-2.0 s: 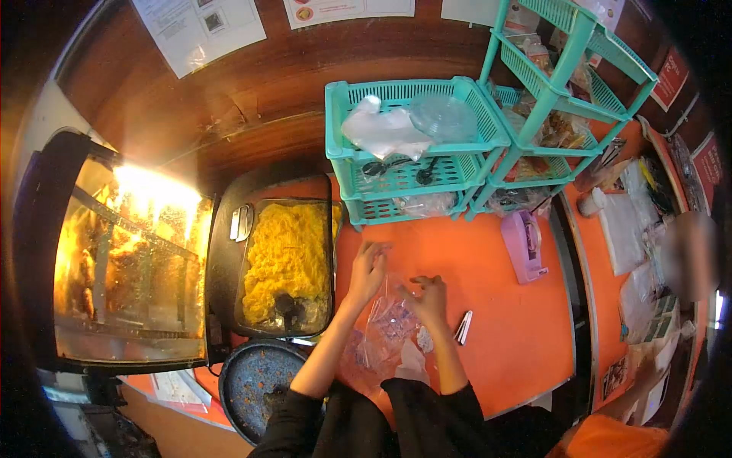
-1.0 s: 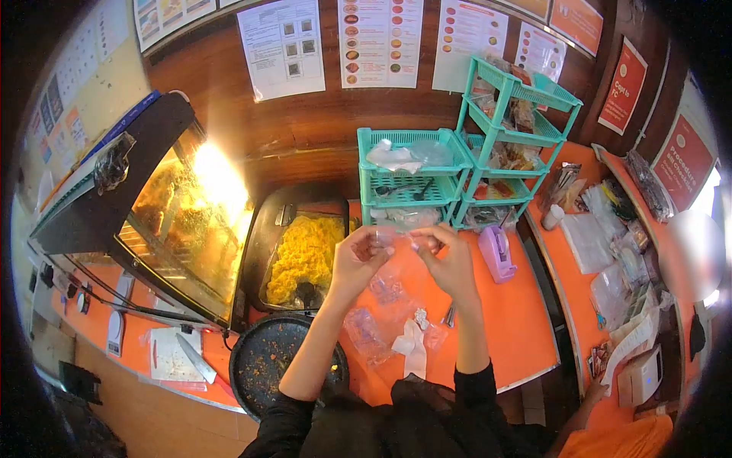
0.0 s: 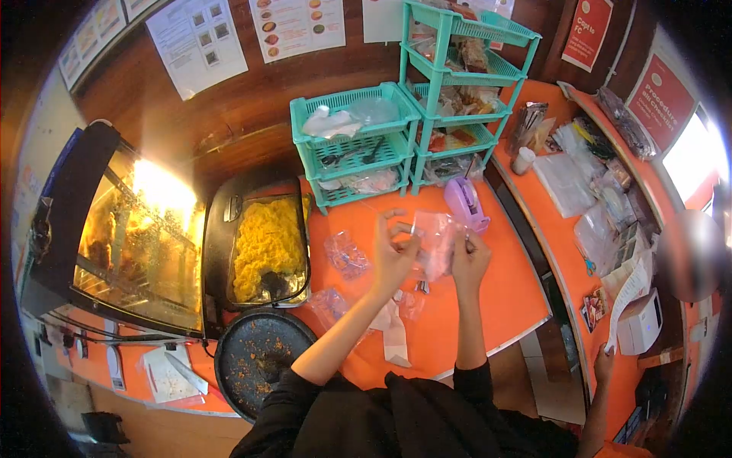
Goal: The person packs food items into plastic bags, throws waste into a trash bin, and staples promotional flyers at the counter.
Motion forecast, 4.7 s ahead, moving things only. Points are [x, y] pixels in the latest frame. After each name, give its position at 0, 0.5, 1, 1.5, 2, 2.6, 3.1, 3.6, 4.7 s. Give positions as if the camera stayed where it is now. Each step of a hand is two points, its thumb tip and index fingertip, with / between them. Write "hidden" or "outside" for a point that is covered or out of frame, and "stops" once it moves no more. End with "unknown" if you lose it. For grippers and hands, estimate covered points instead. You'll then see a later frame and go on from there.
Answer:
small clear plastic bag: [435, 243] [461, 293] [465, 294] [465, 294] [469, 295] [468, 251] [413, 295] [440, 292] [486, 313]
clear plastic bag: hidden [369, 298] [359, 307] [372, 267] [439, 288] [398, 281] [407, 290] [437, 290] [485, 310]
white paper strip: [392, 332] [388, 323] [401, 335] [359, 335] [359, 335] [359, 335] [359, 335] [359, 335] [362, 306]
left hand: [422, 240]/[410, 214] [394, 337]/[400, 330] [349, 308]/[338, 296] [372, 261]/[360, 242] [445, 295]/[442, 278] [405, 292]/[379, 237] [405, 300]/[387, 266] [430, 295]/[413, 256] [356, 332]/[368, 303]
right hand: [460, 227]/[456, 243] [467, 264]/[472, 258] [401, 313]/[395, 305] [389, 261]/[383, 247] [475, 271]/[475, 267] [478, 249]/[485, 220] [426, 309]/[421, 273] [445, 310]/[452, 279] [482, 285]/[479, 278]

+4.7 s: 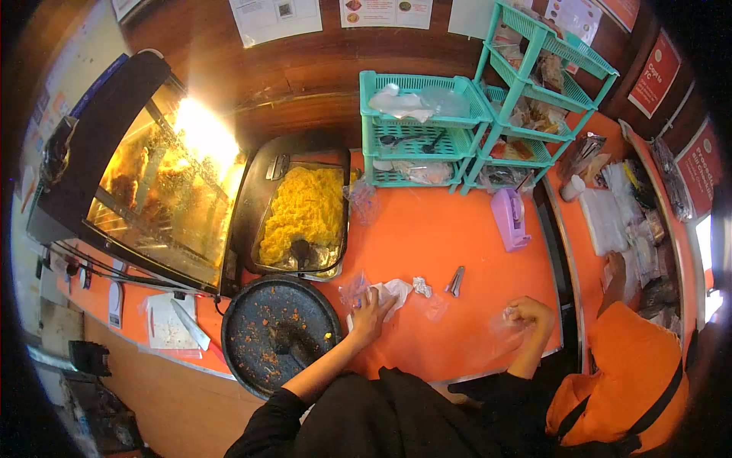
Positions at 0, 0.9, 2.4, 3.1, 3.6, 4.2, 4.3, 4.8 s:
small clear plastic bag: [507, 330] [511, 312] stops
clear plastic bag: [507, 326] [506, 297] stops
flat blue-printed plastic wrapper: [356, 293] [367, 262] [192, 422] hidden hidden hidden hidden hidden
white paper strip: [391, 295] [377, 274] [247, 410] outside outside outside outside hidden
small crumpled paper scrap: [421, 286] [428, 308] hidden hidden hidden hidden hidden hidden
left hand: [377, 319]/[397, 294] [360, 264]/[369, 261] [226, 350]/[233, 345] outside outside unknown
right hand: [511, 301]/[508, 293] [424, 315]/[420, 299] [231, 433]/[213, 391] outside unknown

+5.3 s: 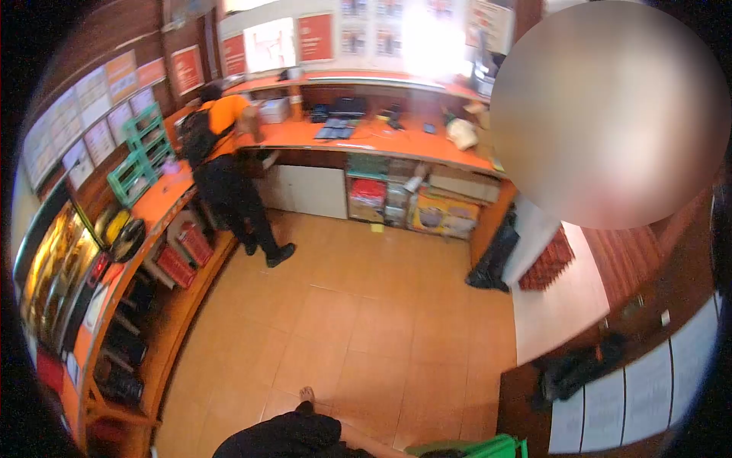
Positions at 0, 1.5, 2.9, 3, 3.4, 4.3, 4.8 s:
small clear plastic bag: hidden [174, 165] [185, 170] [184, 172] [187, 177] stops
stack of promotional flyers: hidden hidden [229, 136] [229, 136] [232, 134] [253, 125] [259, 126]
left hand: outside [167, 217]/[167, 220] [191, 171]/[189, 168] [198, 166]/[196, 163] [228, 140]/[225, 139] [256, 126]/[258, 123] [260, 123]/[258, 125]
right hand: [409, 401]/[418, 398] [173, 198]/[172, 200] [208, 156]/[208, 157] [217, 144]/[218, 143] [235, 140]/[245, 138] [256, 129]/[259, 122] [262, 134]/[267, 130]

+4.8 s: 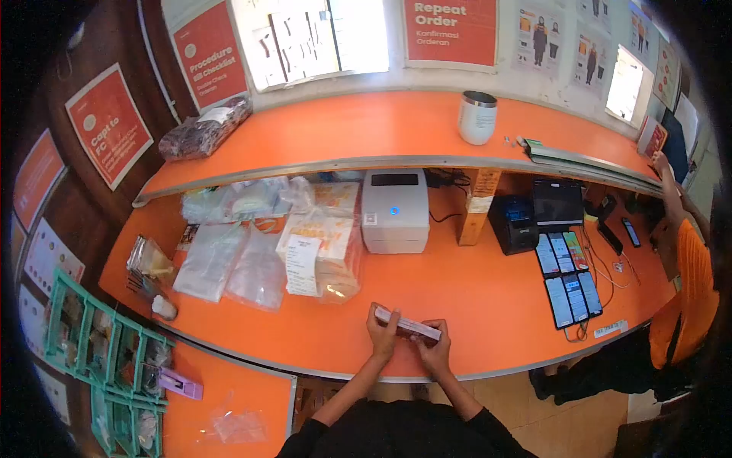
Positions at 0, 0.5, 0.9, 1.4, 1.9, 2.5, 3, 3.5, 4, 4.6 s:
stack of promotional flyers: [407, 325] [441, 313] [482, 312] [450, 322] [409, 330] [382, 331] [389, 340] [391, 343] [369, 333] [399, 338]
cream-topped promotional flyer: hidden hidden [478, 313] [446, 324] [411, 331] [386, 332] [462, 254] [427, 305] [467, 277] [402, 290]
cream-topped promotional flyer: hidden hidden hidden hidden hidden hidden [395, 341] [401, 341] [454, 319] [455, 303]
black and orange promotional flyer: hidden hidden hidden hidden hidden hidden hidden hidden [375, 336] [404, 341]
left hand: [399, 306]/[390, 310] [424, 302]/[418, 306] [461, 304]/[448, 282] [448, 323]/[462, 308] [390, 322]/[420, 319] [363, 321]/[400, 324] [368, 335]/[406, 333] [377, 331]/[404, 331] [351, 316]/[385, 313] [379, 317]/[415, 320]
right hand: [413, 334]/[427, 322] [448, 322]/[459, 310] [488, 316]/[493, 314] [466, 327]/[458, 331] [417, 321]/[416, 290] [412, 322]/[412, 320] [470, 280]/[468, 272] [417, 321]/[429, 316] [475, 289]/[482, 287] [416, 324]/[424, 299]

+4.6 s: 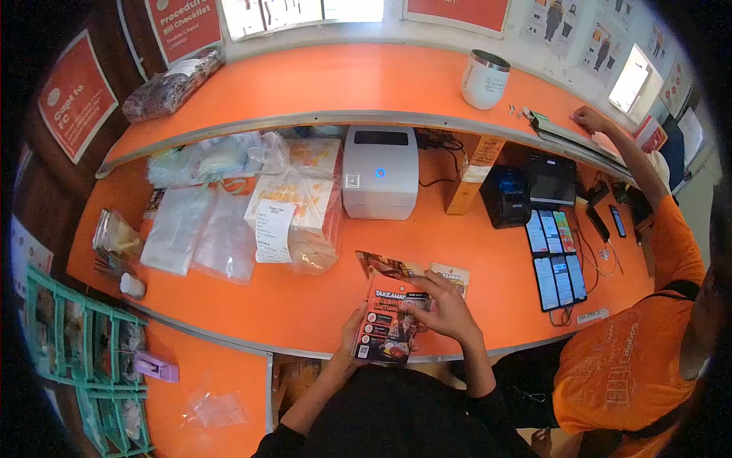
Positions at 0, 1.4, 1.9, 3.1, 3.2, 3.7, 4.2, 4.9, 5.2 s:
stack of promotional flyers: [387, 323] [367, 310] [403, 296] [397, 313] [394, 318] [390, 319] [382, 319] [338, 308] [341, 308]
cream-topped promotional flyer: [389, 267] [464, 243] [473, 242] [387, 250] [389, 253] [407, 272] [407, 268] [402, 265] [401, 263]
black and orange promotional flyer: [390, 322] [417, 258] stops
red promotional flyer: hidden hidden hidden hidden [393, 319] [390, 319] [392, 314] [400, 301] [399, 302]
left hand: [363, 297]/[402, 300] [352, 297]/[374, 294] [386, 284]/[395, 278] [375, 295]/[399, 294] [367, 293]/[399, 294] [361, 289]/[400, 294] [361, 290]/[402, 298] [309, 288]/[351, 285] [325, 295]/[351, 290]
right hand: [404, 306]/[413, 277] [465, 259]/[476, 256] [444, 280]/[473, 258] [413, 291]/[417, 265] [406, 298]/[410, 272] [406, 296]/[410, 280] [418, 285]/[422, 279] [415, 272]/[418, 268] [413, 273]/[417, 271]

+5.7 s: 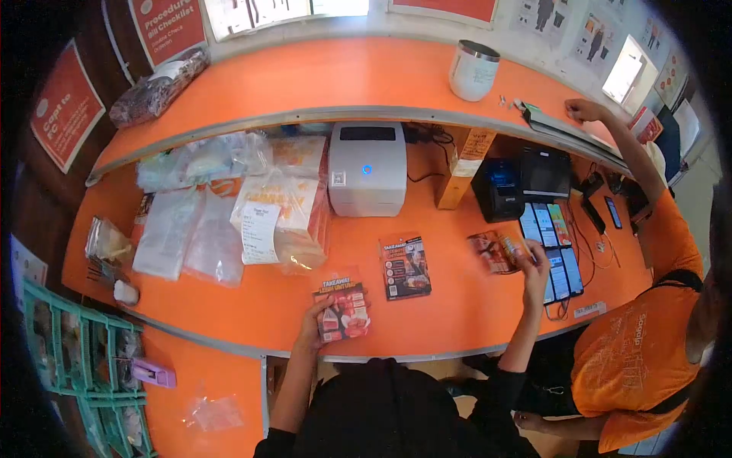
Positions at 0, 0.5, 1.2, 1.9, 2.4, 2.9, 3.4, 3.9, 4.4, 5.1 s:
small metal stapler: hidden hidden hidden hidden outside outside outside outside outside [273, 259]
stack of promotional flyers: [341, 307] [359, 269] [350, 275] stops
cream-topped promotional flyer: [494, 252] [456, 282] [456, 282] [456, 282] hidden hidden hidden hidden hidden hidden
red promotional flyer: [499, 251] [446, 275] [430, 270] [407, 263] [369, 298] [278, 307] [243, 304] [200, 423] outside [237, 307]
left hand: [334, 293]/[347, 290] [359, 260]/[346, 248] [395, 300]/[388, 230] [405, 252]/[397, 249] [343, 294]/[349, 294] [240, 345]/[221, 339] [227, 319]/[202, 303] [199, 437]/[202, 435] outside [219, 304]/[217, 296]
right hand: [517, 250]/[517, 244] [415, 236]/[420, 228] [414, 240]/[417, 234] [428, 226]/[437, 223] [365, 246]/[365, 240] [283, 314]/[270, 301] [248, 306]/[251, 290] [174, 407]/[168, 402] outside [235, 280]/[247, 270]

